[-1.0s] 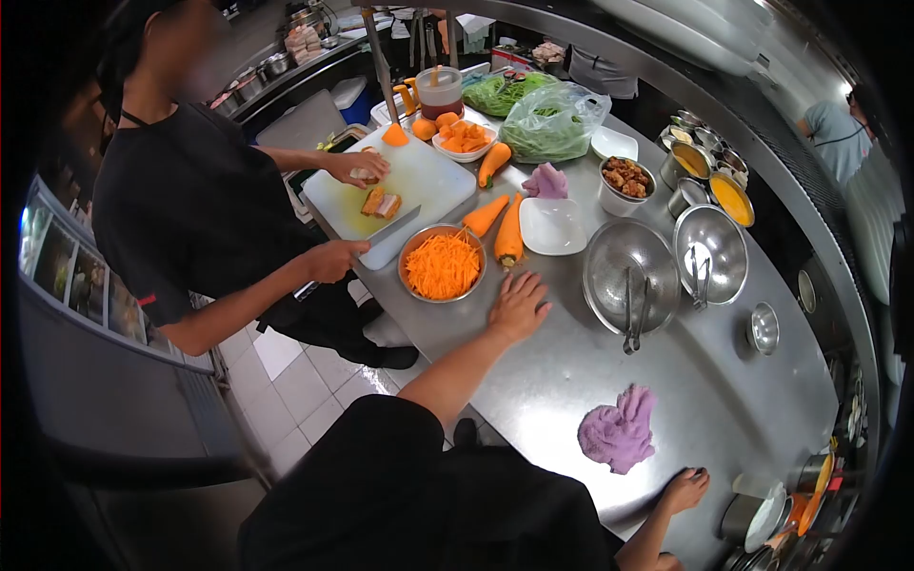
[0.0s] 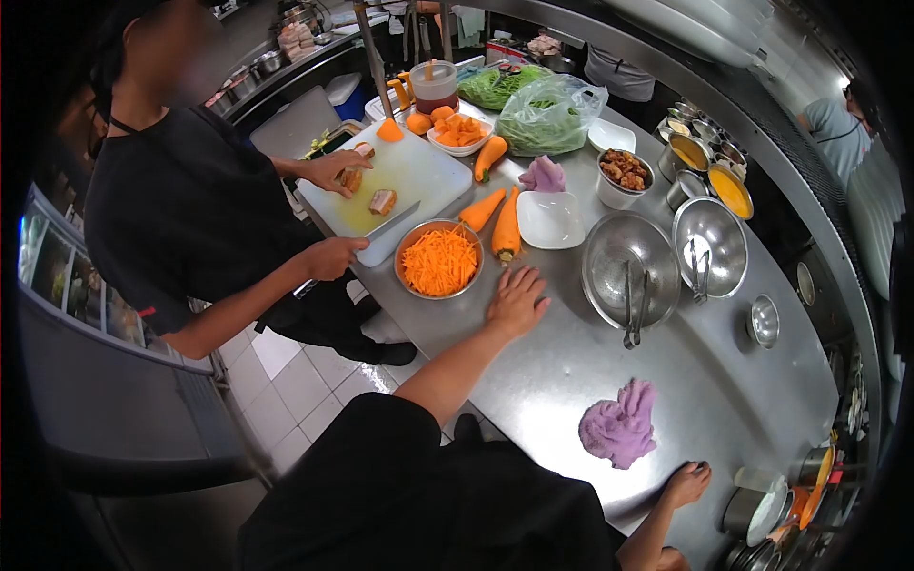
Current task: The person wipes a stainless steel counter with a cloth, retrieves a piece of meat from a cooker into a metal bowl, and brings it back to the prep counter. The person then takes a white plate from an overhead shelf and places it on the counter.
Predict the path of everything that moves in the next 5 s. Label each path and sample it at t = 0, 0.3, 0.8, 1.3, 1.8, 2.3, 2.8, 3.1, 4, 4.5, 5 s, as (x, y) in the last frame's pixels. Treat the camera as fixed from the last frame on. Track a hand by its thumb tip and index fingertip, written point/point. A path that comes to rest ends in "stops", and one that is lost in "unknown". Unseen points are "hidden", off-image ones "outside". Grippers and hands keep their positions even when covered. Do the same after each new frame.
small steel bowl: (764, 321) (764, 321) (764, 321) (764, 321) (764, 321) (764, 321) (764, 321) (764, 321) (764, 321) (766, 324) (719, 356)
right hand: (698, 461)/(709, 460) (698, 462)/(709, 461) (697, 462)/(708, 461) (698, 462)/(708, 462) (698, 462)/(709, 461) (698, 463)/(710, 461) (699, 462)/(710, 461) (699, 463)/(710, 462) (709, 459)/(719, 457) (753, 346)/(765, 339) (708, 387)/(713, 383)

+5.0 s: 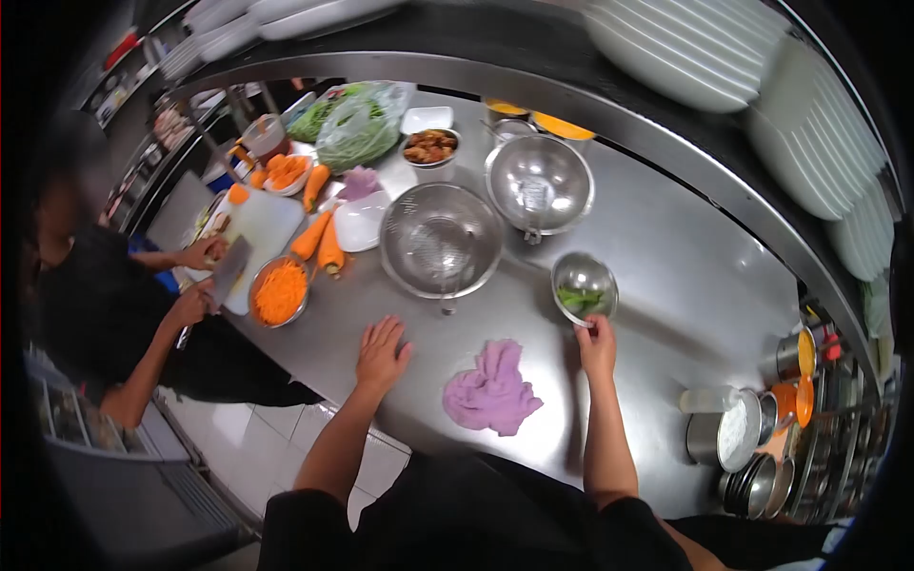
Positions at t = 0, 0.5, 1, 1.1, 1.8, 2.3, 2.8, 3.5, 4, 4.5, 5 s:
small steel bowl: (584, 287) (506, 309) stops
large purple cloth: (491, 390) (491, 390) (491, 390) (491, 390) (491, 390) (491, 390) (491, 390) (561, 386) stops
round white plate: hidden hidden hidden hidden (177, 42) (170, 43) (174, 14) (177, 253) (362, 365) (387, 360) (387, 359)
left hand: (408, 342)/(400, 322) (335, 282)/(340, 276) (185, 49)/(173, 49) (186, 41)/(175, 40) (194, 27)/(188, 28) (185, 32)/(180, 24) (157, 28)/(146, 17) (108, 301)/(95, 280) (324, 406)/(320, 396) (331, 372)/(342, 356) (364, 251)/(360, 243)
right hand: (578, 323)/(586, 318) (565, 364)/(576, 344) (545, 405)/(558, 390) (540, 421)/(557, 408) (535, 441)/(544, 434) (535, 438)/(543, 434) (538, 440)/(545, 434) (538, 370)/(543, 362) (432, 379)/(427, 367) (436, 381)/(439, 367) (441, 379)/(441, 373)

